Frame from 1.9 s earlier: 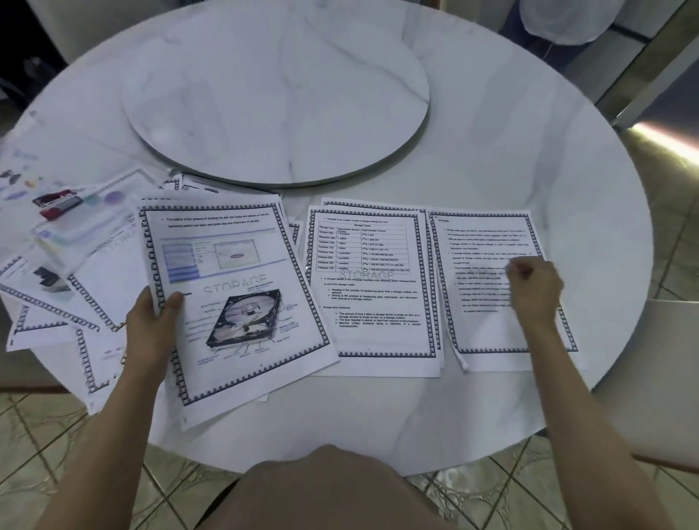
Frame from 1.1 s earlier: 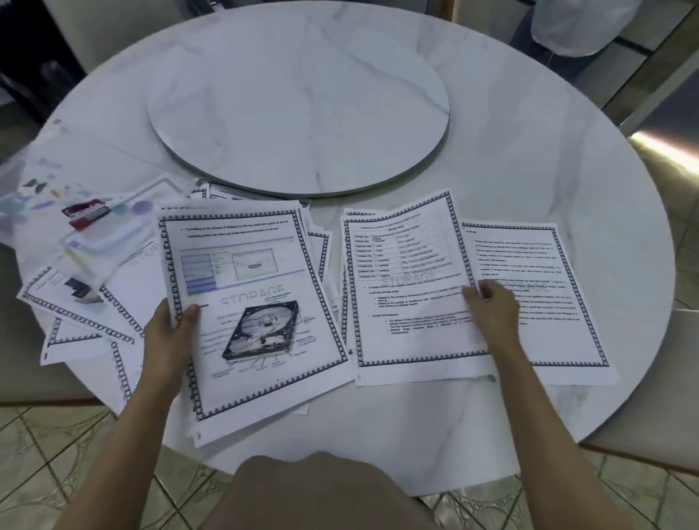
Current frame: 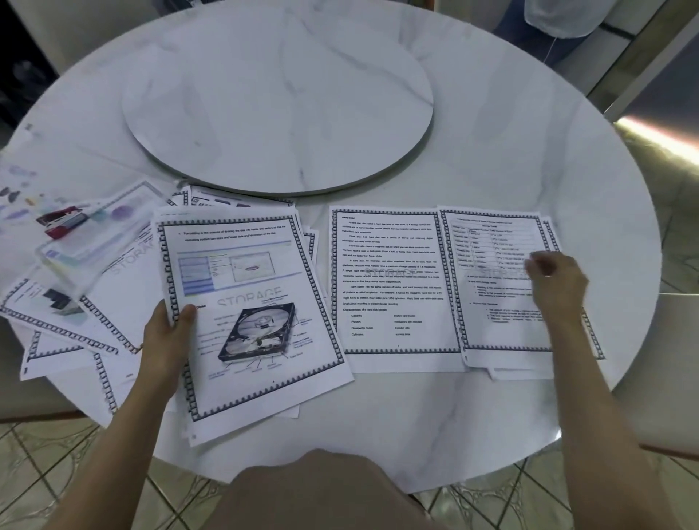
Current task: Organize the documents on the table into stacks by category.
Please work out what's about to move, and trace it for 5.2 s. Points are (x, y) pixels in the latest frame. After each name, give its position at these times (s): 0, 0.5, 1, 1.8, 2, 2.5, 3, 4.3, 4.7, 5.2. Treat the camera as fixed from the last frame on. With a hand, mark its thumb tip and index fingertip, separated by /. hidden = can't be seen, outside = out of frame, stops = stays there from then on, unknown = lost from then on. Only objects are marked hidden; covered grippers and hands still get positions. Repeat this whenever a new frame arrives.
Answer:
stack of bordered pages with hard drive diagram sheet: (249, 315) (254, 317) (259, 322) (285, 321) (314, 322) (376, 344) (384, 337) (384, 333) stops
sheet with storage terms table: (507, 284) (608, 317) (608, 317) (608, 317) (608, 317) (608, 317) (608, 317) (550, 293) (567, 282) (556, 256)
sheet with paragraphs and two-column list: (393, 286) (393, 286) (391, 284) (465, 252) (483, 244) (388, 324) (374, 328) stops
left hand: (187, 302)/(188, 293) (191, 305)/(191, 295) (194, 309)/(191, 298) (225, 304)/(224, 294) (259, 298)/(254, 289) (321, 308)/(313, 298) (333, 317)/(321, 306) stops
right hand: (529, 262)/(533, 256) (474, 287)/(482, 281) (434, 285)/(454, 276) (527, 252)/(521, 253) (546, 257)/(544, 261) (451, 309)/(446, 308) (447, 305)/(440, 301) (581, 289)/(587, 288) (618, 280)/(604, 282) (582, 252)/(575, 258)

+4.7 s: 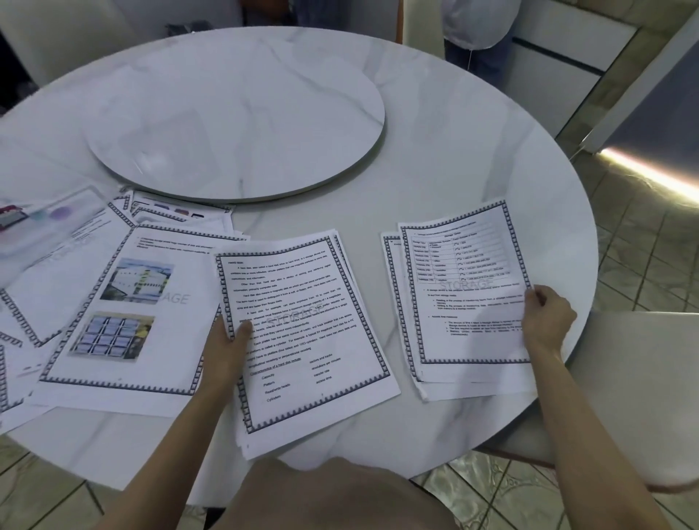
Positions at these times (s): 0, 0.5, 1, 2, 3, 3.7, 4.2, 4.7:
stack of bordered pages with hard drive diagram sheet: (301, 337) (299, 335) (300, 337) (300, 338) (308, 340) (337, 208) (326, 231) (345, 232)
sheet with storage terms table: (467, 288) (443, 259) (290, 332) (287, 342) hidden hidden hidden hidden
sheet with bulleted storage text: (437, 377) (437, 377) (437, 377) (445, 303) (298, 337) (314, 217) (317, 234) (340, 234)
left hand: (246, 319)/(239, 306) (243, 315)/(238, 305) (234, 307)/(231, 300) (242, 317)/(235, 303) (243, 316)/(232, 300) (255, 223)/(242, 204) (268, 278)/(267, 265) (281, 292)/(278, 284)
right hand: (538, 292)/(528, 295) (500, 263)/(494, 269) (361, 297)/(359, 301) (505, 299)/(508, 294) (369, 299)/(363, 295) (410, 214)/(408, 226) (395, 269)/(385, 274) (401, 292)/(395, 311)

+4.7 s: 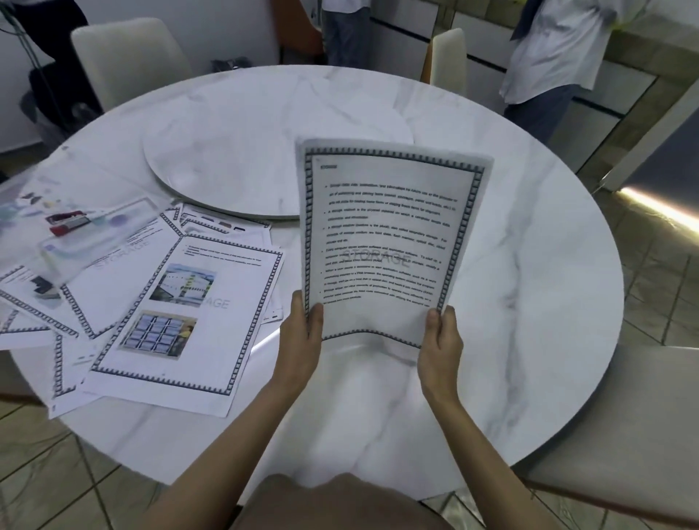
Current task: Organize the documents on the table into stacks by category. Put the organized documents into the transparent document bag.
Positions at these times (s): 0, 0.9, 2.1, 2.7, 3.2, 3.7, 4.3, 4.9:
stack of bordered pages with hard drive diagram sheet: (382, 249) (437, 319) (431, 316) stops
sheet with bulleted storage text: (382, 249) (437, 319) (431, 316) stops
sheet with two server photos: (181, 317) (181, 317) (159, 309) (178, 307) (189, 305) (168, 299) (170, 285) (113, 266)
left hand: (320, 301)/(318, 293) (304, 348)/(315, 343) (111, 303)/(123, 283) (76, 296)/(86, 273) (84, 289)/(92, 265) (132, 296)/(140, 278) (136, 292)/(137, 275) (92, 261)/(101, 269)
right hand: (433, 309)/(427, 327) (497, 332)/(501, 322) (248, 315)/(273, 307) (232, 315)/(264, 304) (241, 313)/(272, 304) (243, 312)/(272, 298) (251, 272)/(251, 270) (230, 258)/(222, 260)

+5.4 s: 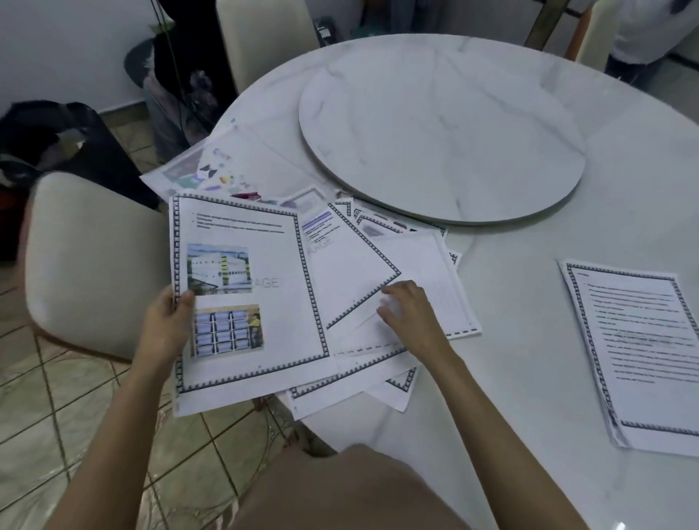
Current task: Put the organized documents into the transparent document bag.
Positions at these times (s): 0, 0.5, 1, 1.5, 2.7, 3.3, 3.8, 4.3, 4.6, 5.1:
sheet with two server photos: (249, 297) (247, 308) (278, 317) (290, 325) (323, 324) (348, 406) (354, 405) (354, 407) (355, 408) hidden
sheet with blue comparison table: (336, 273) (338, 277) (373, 292) (378, 291) (447, 282) (345, 315) stops
mostly blank sheet with short list: (421, 290) (421, 290) (421, 290) (421, 290) (421, 290) (421, 290) (452, 316) (455, 317) (460, 320) (475, 282)
left hand: (192, 286)/(202, 288) (189, 297)/(198, 300) (221, 306)/(229, 304) (232, 316)/(241, 313) (268, 306)/(275, 308) (294, 307)/(295, 296) stops
right hand: (380, 306)/(381, 288) (392, 319)/(391, 299) (417, 311)/(443, 292) (413, 313)/(447, 290) (518, 297)/(510, 295) (407, 325)/(408, 334) (472, 306)/(507, 295) (471, 306)/(509, 295) (481, 307)/(503, 296) (522, 236)/(518, 233)

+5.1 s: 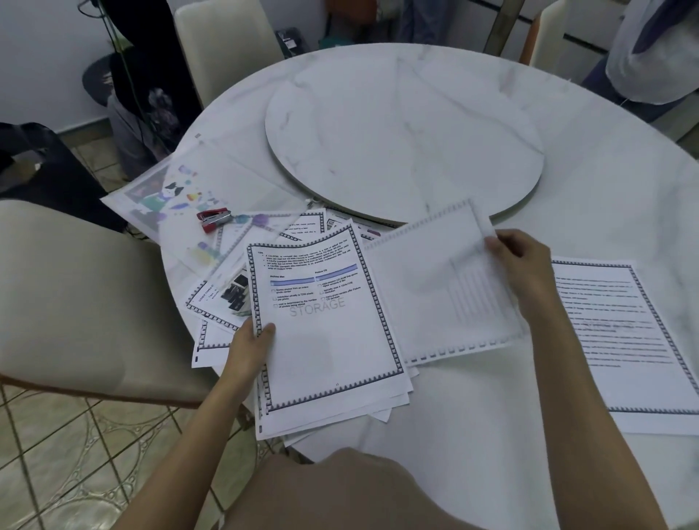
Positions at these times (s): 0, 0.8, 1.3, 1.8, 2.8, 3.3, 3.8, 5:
sheet with blue comparison table: (325, 323) (324, 330) (265, 294) (264, 294) (282, 288) (306, 251) (288, 345) (308, 239)
mostly blank sheet with short list: (439, 286) (335, 260) (333, 330) (333, 332) (358, 316) (364, 309) (361, 300) (313, 328)
right hand: (486, 236)/(482, 234) (364, 280)/(363, 286) (325, 352)/(316, 363) (390, 313)/(382, 303) (387, 335)/(393, 312) (367, 338)/(364, 317) (363, 320)/(358, 296) (336, 354)/(322, 323)

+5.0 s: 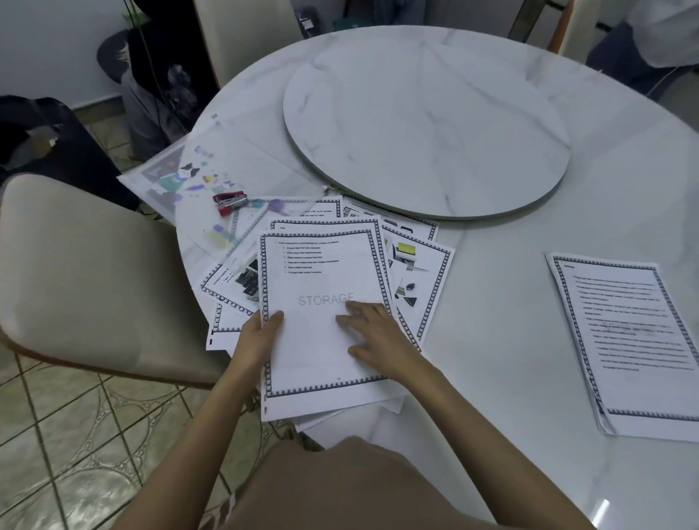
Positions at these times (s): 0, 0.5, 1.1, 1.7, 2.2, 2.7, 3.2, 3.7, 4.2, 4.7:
sheet with blue comparison table: (325, 226) (358, 193) (347, 200) (173, 167) (194, 199) (207, 211) (225, 217) (253, 211) hidden hidden
mostly blank sheet with short list: (328, 317) (338, 293) (354, 305) (216, 277) (238, 292) (247, 302) (264, 305) (280, 304) hidden hidden
sheet with colorful tape and card pictures: (240, 280) (240, 280) (240, 280) (335, 289) (381, 304) (385, 309) (408, 311) (453, 228) (304, 292) (299, 302)
left hand: (279, 311)/(284, 305) (290, 288)/(293, 274) (298, 301)/(302, 291) (171, 286)/(169, 280) (196, 300)/(194, 294) (204, 313)/(202, 306) (220, 315)/(219, 310) (233, 308)/(232, 301) (245, 297)/(242, 292) (245, 306)/(243, 300)
right hand: (350, 344)/(336, 312) (394, 291)/(402, 280) (408, 294)/(397, 298) (370, 320)/(377, 287) (434, 348)/(436, 319) (434, 309)/(451, 278) (468, 293)/(467, 299) (526, 262)/(522, 255) (369, 304)/(363, 302) (445, 336)/(479, 328)

